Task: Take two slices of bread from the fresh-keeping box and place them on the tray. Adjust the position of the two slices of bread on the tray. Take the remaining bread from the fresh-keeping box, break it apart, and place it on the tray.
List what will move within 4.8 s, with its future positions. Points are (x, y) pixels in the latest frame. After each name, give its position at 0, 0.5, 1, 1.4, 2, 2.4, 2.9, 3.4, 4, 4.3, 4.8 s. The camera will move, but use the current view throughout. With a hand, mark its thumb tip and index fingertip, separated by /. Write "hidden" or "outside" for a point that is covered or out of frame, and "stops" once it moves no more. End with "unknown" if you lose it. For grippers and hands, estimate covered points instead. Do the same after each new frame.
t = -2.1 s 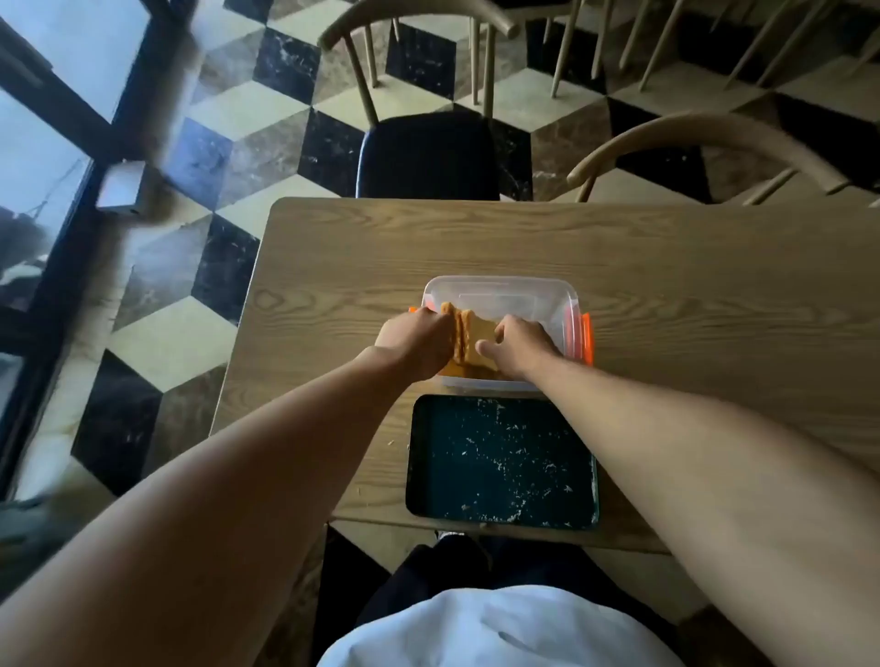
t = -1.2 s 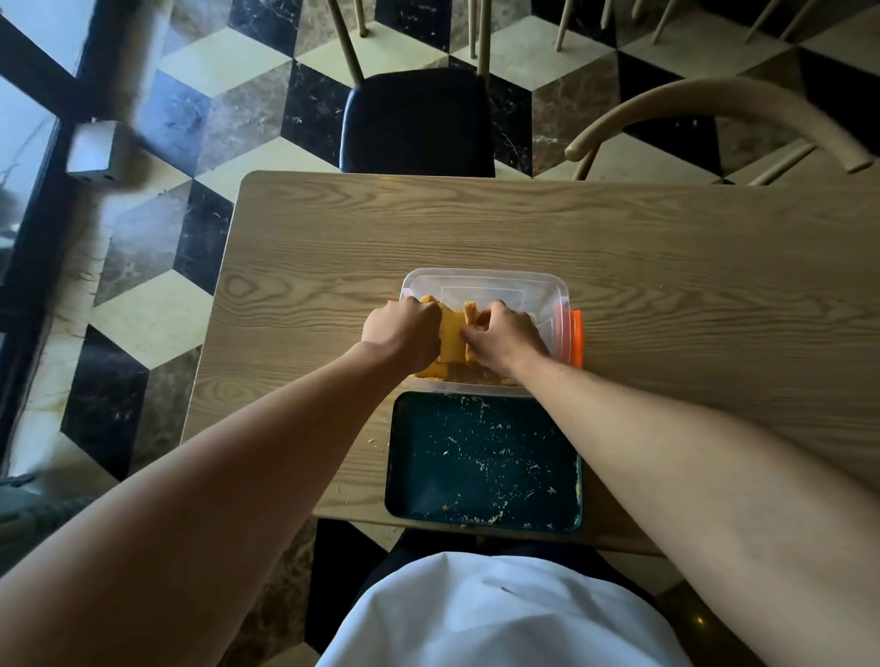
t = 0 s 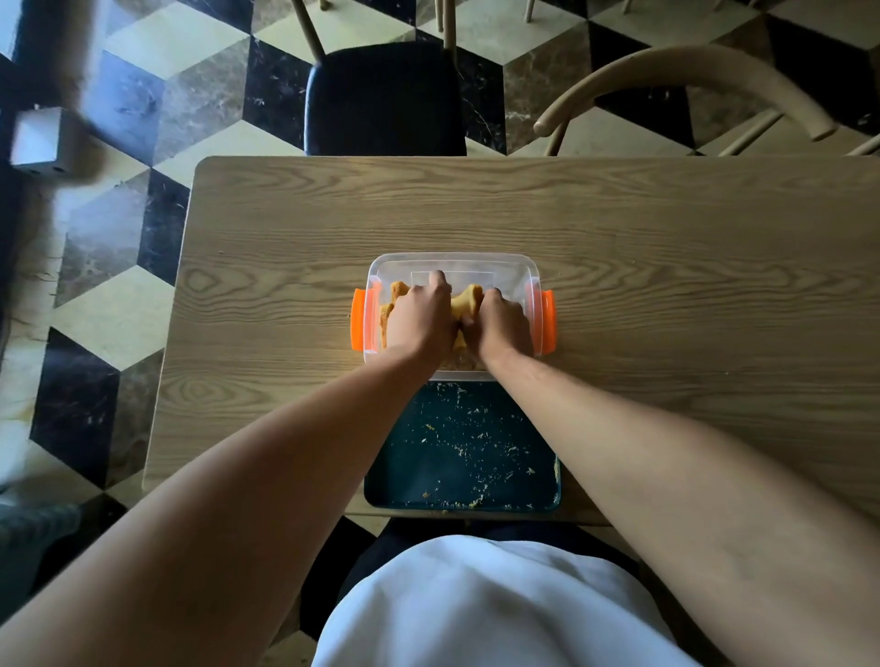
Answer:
slice of bread: (443, 314) (431, 307) (391, 354) (396, 453) (418, 423) (418, 422) (418, 421) (416, 415) stops
slice of bread: (467, 308) (467, 306) (491, 351) (498, 459) (512, 430) (512, 425) (510, 427) (512, 419) stops
left hand: (436, 310)/(436, 296) (416, 304)/(416, 286) (364, 368)/(358, 351) (372, 456)/(365, 441) (399, 424)/(393, 414) (406, 441)/(395, 426) (411, 460)/(420, 431) (417, 461)/(438, 435) (424, 429)/(432, 403) (410, 359)/(409, 334) (417, 338)/(423, 331)
right hand: (488, 294)/(481, 313) (466, 306)/(486, 304) (508, 359)/(517, 355) (516, 459)/(516, 449) (526, 427)/(537, 412) (519, 432)/(556, 401) (508, 449)/(508, 448) (502, 444)/(499, 428) (473, 416)/(465, 415) (427, 318)/(424, 319) (392, 327)/(415, 308)

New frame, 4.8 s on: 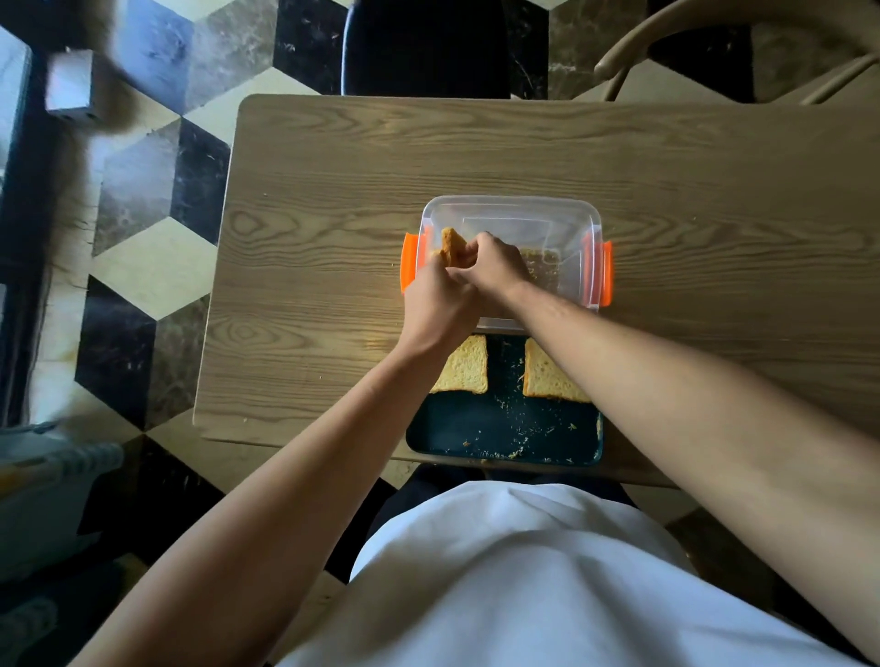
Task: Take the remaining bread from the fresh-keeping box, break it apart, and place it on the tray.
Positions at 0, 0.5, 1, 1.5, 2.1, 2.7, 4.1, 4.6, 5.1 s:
slice of bread: hidden hidden hidden (486, 253) (459, 413) (457, 411) (452, 410) (460, 417) (472, 422)
slice of bread: (454, 252) (496, 259) (497, 258) (511, 250) (562, 415) (567, 407) stops
left hand: (478, 278)/(483, 273) (481, 298)/(465, 258) (475, 287)/(480, 239) (478, 265)/(480, 237) (445, 419)/(438, 385) (434, 407)/(421, 386) (416, 432)/(417, 393) (425, 426)/(434, 428) (435, 439)/(442, 445)
right hand: (442, 273)/(465, 255) (495, 262)/(517, 250) (497, 261)/(515, 248) (509, 251)/(528, 240) (575, 408)/(573, 394) (488, 416)/(495, 402) (471, 412)/(492, 392) (475, 419)/(496, 392) (483, 419)/(508, 394)

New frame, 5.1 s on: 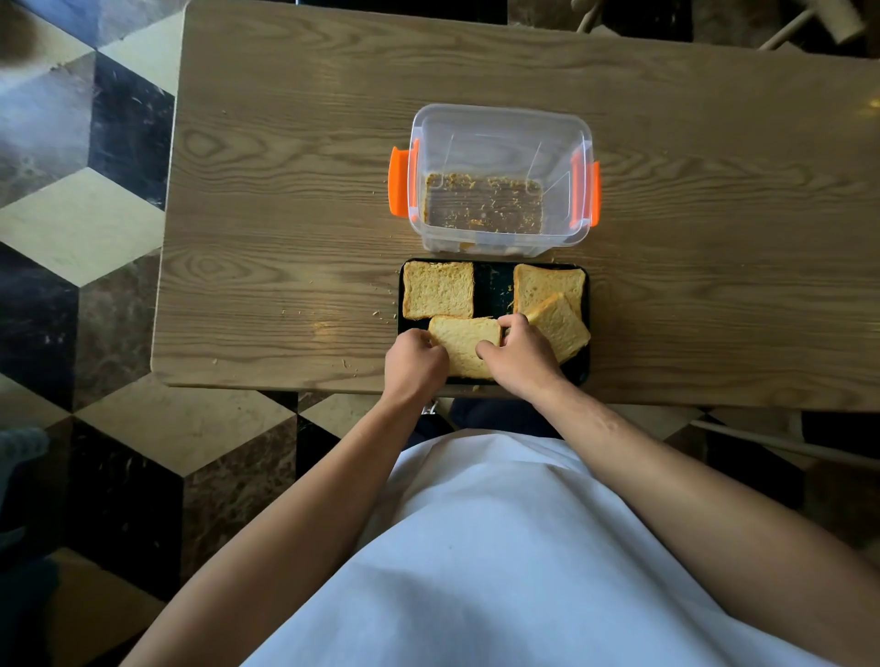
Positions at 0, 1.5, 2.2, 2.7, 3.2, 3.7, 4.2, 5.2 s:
slice of bread: (465, 347) (436, 351) (428, 347) stops
slice of bread: (557, 329) (557, 329) (543, 335) (545, 333) (538, 340) (535, 363) (544, 352) (548, 352)
left hand: (431, 362)/(438, 368) (414, 340)/(407, 350) (507, 311)/(522, 313) (518, 308)/(534, 310) (510, 348)/(519, 357) (512, 341)/(516, 354) (520, 343)/(528, 347) (514, 335)/(528, 331)
right hand: (478, 340)/(499, 319) (455, 340)/(471, 324) (563, 307)/(573, 306) (562, 308)/(574, 297) (565, 322)/(576, 315) (556, 348)/(567, 355) (563, 341)/(571, 352) (576, 326)/(591, 308)

